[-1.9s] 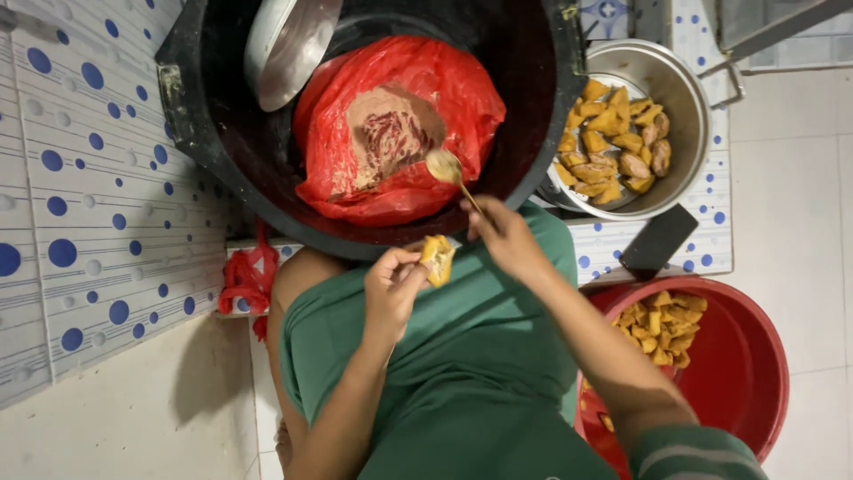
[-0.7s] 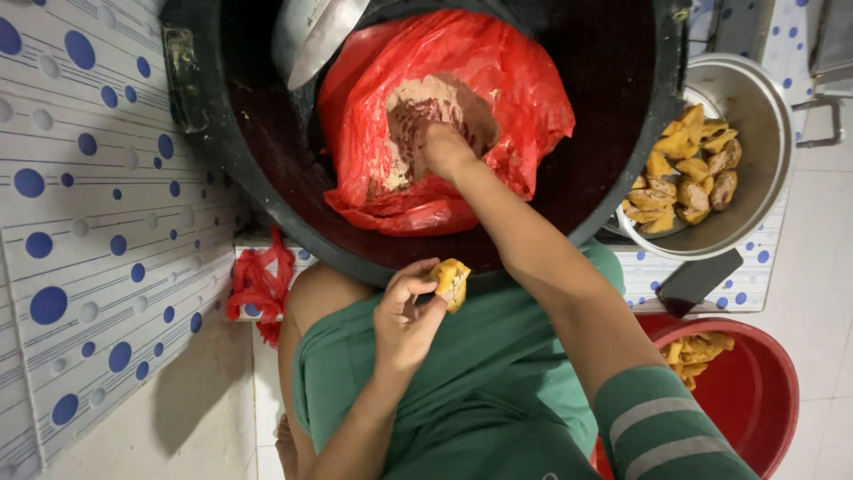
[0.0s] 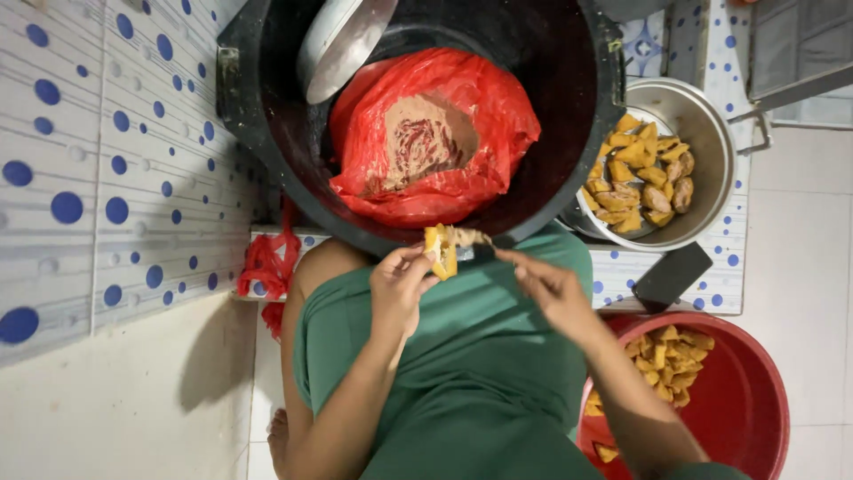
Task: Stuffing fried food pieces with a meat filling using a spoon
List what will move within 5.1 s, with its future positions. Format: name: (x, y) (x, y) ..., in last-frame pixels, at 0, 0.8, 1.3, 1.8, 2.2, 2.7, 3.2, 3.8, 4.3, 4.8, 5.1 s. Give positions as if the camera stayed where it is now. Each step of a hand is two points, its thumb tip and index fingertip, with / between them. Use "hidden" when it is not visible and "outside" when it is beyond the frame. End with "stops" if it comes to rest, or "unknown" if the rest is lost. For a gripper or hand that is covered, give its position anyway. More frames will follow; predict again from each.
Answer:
gold metal spoon: (485, 241) (521, 321) (554, 322) (533, 343) (529, 319) (477, 177) (454, 150) (431, 124) (484, 274) (538, 316) (546, 328)
fried tofu piece: (440, 251) (490, 313) (468, 292) (489, 307) (465, 282) (456, 280) (440, 268) (419, 252) (434, 263) (440, 278) (458, 288)
left hand: (433, 255)/(427, 253) (473, 312)/(472, 312) (450, 294)/(448, 289) (481, 312)/(473, 299) (454, 285)/(449, 276) (447, 283)/(439, 275) (437, 275)/(424, 266) (410, 259)/(402, 252) (426, 265)/(420, 265) (425, 282)/(429, 270) (442, 294)/(432, 290)
right hand: (523, 275)/(500, 260) (556, 357)/(537, 335) (587, 363)/(575, 342) (565, 372)/(540, 350) (575, 354)/(542, 333) (510, 205)/(494, 188) (436, 144)/(440, 140) (449, 143)/(446, 143) (513, 300)/(499, 281) (597, 349)/(568, 327) (575, 366)/(563, 337)

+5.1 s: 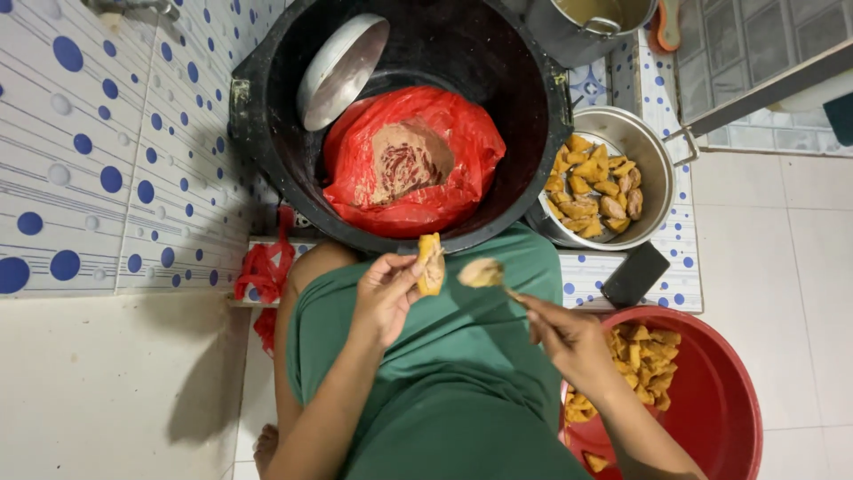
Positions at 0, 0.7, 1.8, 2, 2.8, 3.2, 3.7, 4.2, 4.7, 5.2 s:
gold metal spoon: (505, 288) (501, 291) (528, 288) (559, 263) (646, 142) (683, 344) (632, 381) (707, 374) (571, 316) (566, 296)
fried tofu piece: (431, 264) (449, 290) (501, 329) (538, 296) (637, 165) hidden hidden hidden hidden hidden
fried tofu piece: hidden hidden hidden hidden hidden hidden hidden (665, 372) (545, 316) (532, 317)
left hand: (417, 270)/(408, 266) (437, 286)/(438, 283) (486, 317)/(494, 324) (493, 283)/(514, 303) (489, 262)/(497, 266) (487, 281)/(495, 284) (489, 304)/(498, 302) (514, 312)/(516, 310) (537, 324)/(532, 300) (533, 328)/(540, 298)
right hand: (531, 319)/(519, 294) (537, 319)/(518, 302) (518, 342)/(511, 300) (546, 306)/(543, 280) (625, 163)/(646, 159) (644, 337)/(653, 338) (598, 370)/(610, 373) (655, 360)/(672, 362) (535, 326)/(556, 311) (521, 322)/(533, 316)

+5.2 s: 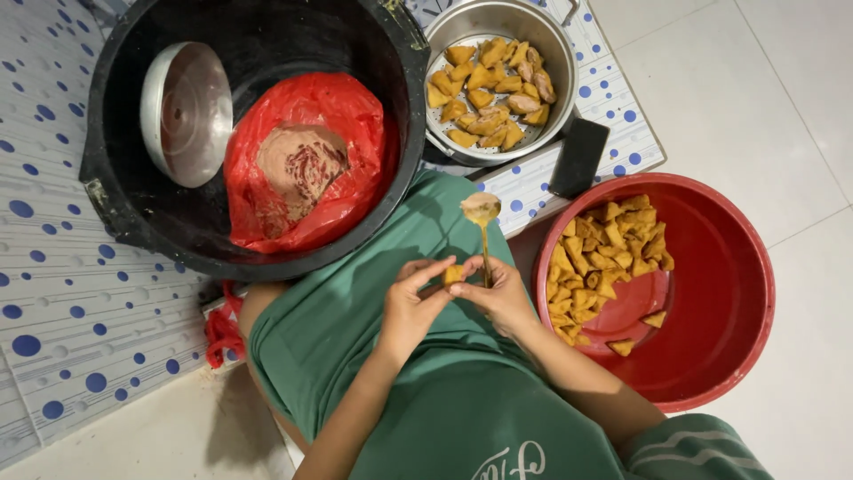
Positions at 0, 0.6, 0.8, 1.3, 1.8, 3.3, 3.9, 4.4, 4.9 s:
gold metal spoon: (484, 237) (472, 237) (462, 233) (390, 197) (325, 144) (359, 230) (397, 260) (426, 236) (395, 276)
fried tofu piece: (454, 276) (445, 288) (436, 286) (381, 258) (320, 244) (331, 245) (350, 273) (325, 265) (351, 268)
left hand: (456, 288)/(448, 257) (441, 288)/(438, 271) (429, 283)/(430, 275) (376, 264)/(371, 261) (321, 252)/(314, 250) (326, 251)/(326, 247) (339, 280)/(343, 280) (315, 276)/(312, 276) (347, 284)/(337, 275)
right hand: (450, 285)/(462, 270) (448, 287)/(454, 275) (442, 284)/(446, 272) (385, 246)/(390, 231) (337, 165)/(346, 163) (397, 248)/(372, 236) (438, 275)/(406, 264) (456, 276)/(443, 248) (428, 289)/(411, 275)

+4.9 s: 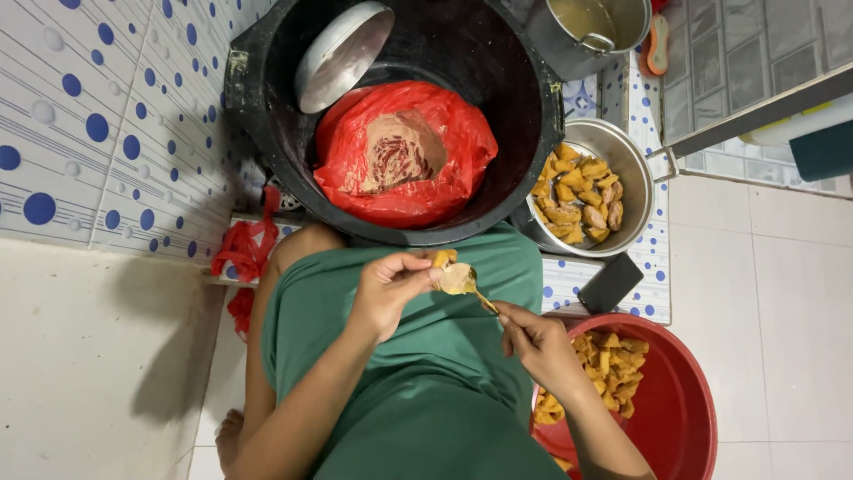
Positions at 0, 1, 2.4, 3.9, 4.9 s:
gold metal spoon: (478, 296) (473, 297) (510, 278) (507, 291) (626, 227)
fried tofu piece: (446, 268) (454, 285) (440, 286) (475, 327) hidden
left hand: (435, 278)/(430, 266) (440, 279)/(441, 276) (431, 284)/(426, 279) (458, 318)/(456, 321) (461, 272)/(469, 273)
right hand: (505, 322)/(490, 302) (490, 323)/(481, 304) (535, 317)/(517, 292) (498, 338)/(492, 302) (605, 246)/(618, 235)

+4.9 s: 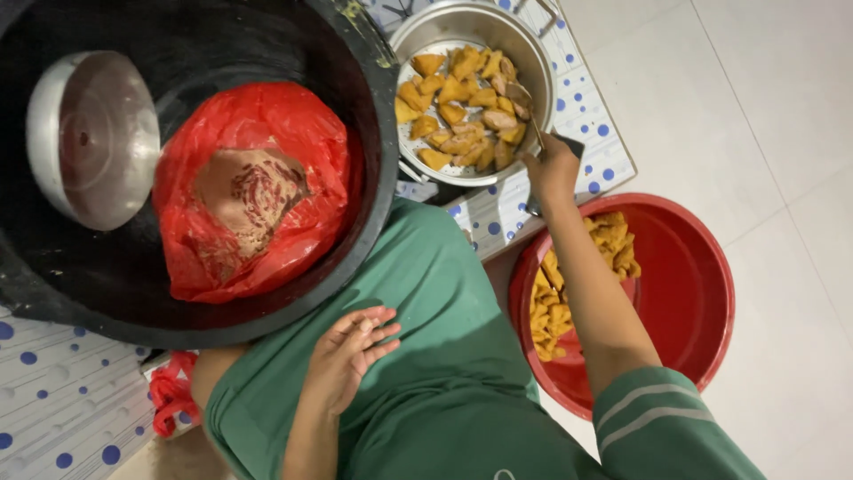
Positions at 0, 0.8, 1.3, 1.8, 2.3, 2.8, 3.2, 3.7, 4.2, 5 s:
gold metal spoon: (532, 120) (612, 268) (627, 275) (557, 251) (458, 273) (442, 287) (421, 294) (388, 304) (348, 287) (279, 164)
fried tofu piece: hidden hidden (583, 279) (500, 301) (428, 336) (414, 341) (410, 333) (391, 337) (355, 326) (265, 302)
left hand: (368, 324)/(380, 313) (389, 336)/(401, 326) (391, 339)/(405, 325) (465, 348)/(445, 305) (427, 350)/(422, 324) (417, 350)/(402, 330) (404, 345)/(399, 318) (377, 342)/(376, 325) (345, 328)/(340, 325) (269, 315)/(261, 311)
right hand: (522, 155)/(530, 133) (579, 283)/(595, 272) (585, 287)/(596, 279) (512, 300)/(515, 275) (430, 338)/(436, 316) (411, 351)/(423, 327) (420, 339)/(415, 331) (406, 337)/(393, 328) (362, 323)/(348, 314) (274, 182)/(264, 161)

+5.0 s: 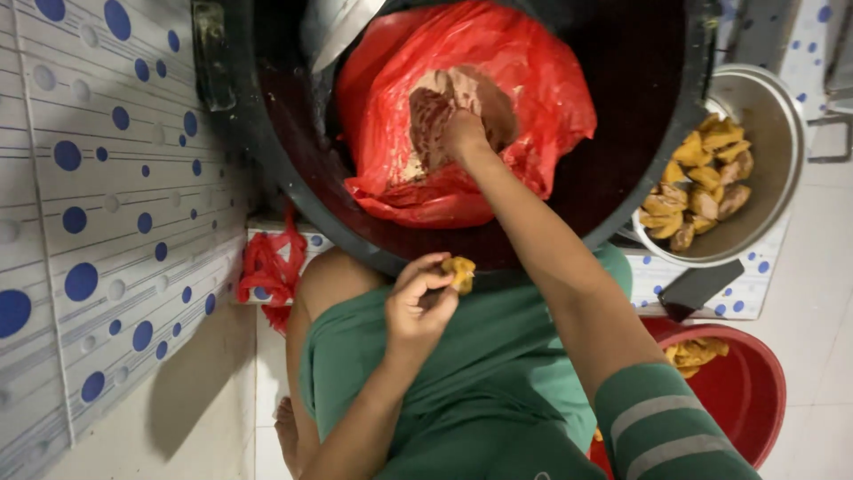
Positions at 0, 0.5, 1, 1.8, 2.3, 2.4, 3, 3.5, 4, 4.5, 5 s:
gold metal spoon: (453, 101) (448, 109) (464, 161) (532, 338) (549, 354) (559, 350) (584, 406) (575, 374) (579, 407) (605, 424) (631, 399)
fried tofu piece: (458, 275) (451, 273) (437, 266) (504, 333) (506, 343) (480, 317) (527, 355) (520, 347) (519, 365) (538, 381) (551, 404)
left hand: (453, 288)/(453, 283) (444, 284)/(444, 275) (431, 278)/(426, 268) (486, 337)/(483, 335) (489, 340)/(491, 335) (466, 323)/(467, 316) (513, 358)/(504, 345) (503, 346)/(503, 342) (500, 364)/(512, 349) (518, 380)/(515, 370) (544, 398)/(548, 388)
right hand: (436, 116)/(440, 89) (442, 136)/(448, 136) (501, 183)/(495, 193) (562, 372)/(550, 352) (582, 392)/(567, 373) (591, 389)/(581, 370) (618, 444)/(591, 423) (605, 415)/(595, 401) (604, 426)/(602, 431) (650, 468)/(639, 451) (638, 428)/(638, 416)

